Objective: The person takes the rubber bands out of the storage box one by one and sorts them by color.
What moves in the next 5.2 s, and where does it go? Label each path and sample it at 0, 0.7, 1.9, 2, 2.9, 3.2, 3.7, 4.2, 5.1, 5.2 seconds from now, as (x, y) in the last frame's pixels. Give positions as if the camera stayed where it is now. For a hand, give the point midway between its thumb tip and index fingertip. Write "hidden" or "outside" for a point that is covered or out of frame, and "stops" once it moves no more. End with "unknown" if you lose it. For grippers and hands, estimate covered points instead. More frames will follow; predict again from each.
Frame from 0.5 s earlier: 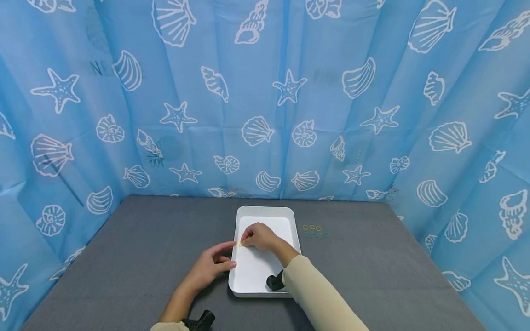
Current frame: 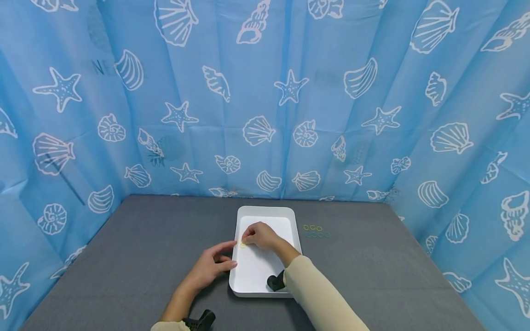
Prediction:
yellow rubber band: (244, 243) (251, 241) (284, 229) (288, 230) (316, 230) (323, 229) stops
right hand: (249, 242) (255, 239) (288, 227) (292, 228) (323, 229) (328, 228) (331, 227) (331, 227) (330, 224) (329, 223)

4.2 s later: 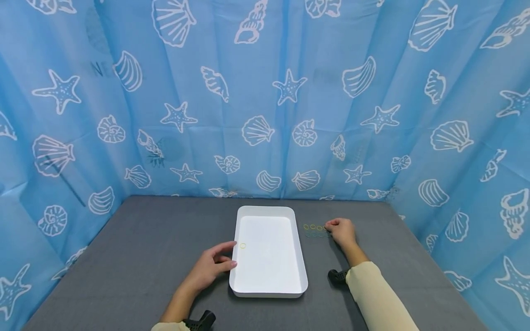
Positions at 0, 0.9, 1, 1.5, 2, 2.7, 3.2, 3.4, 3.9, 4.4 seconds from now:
right hand: (331, 227) (330, 223) (329, 222) (314, 213) (293, 207) (271, 214) (256, 231) (253, 234) (250, 245) (250, 247)

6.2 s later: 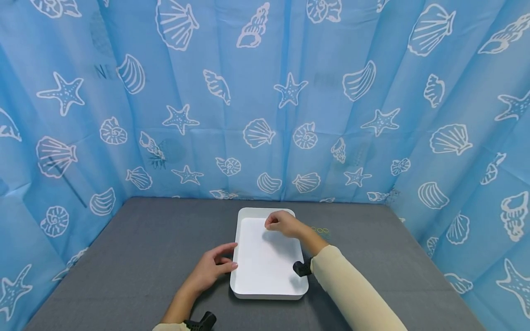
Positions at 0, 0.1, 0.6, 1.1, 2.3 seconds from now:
yellow rubber band: (267, 229) (270, 229) (285, 222) (300, 226) (331, 231)
right hand: (272, 228) (275, 227) (291, 220) (307, 223) (335, 230)

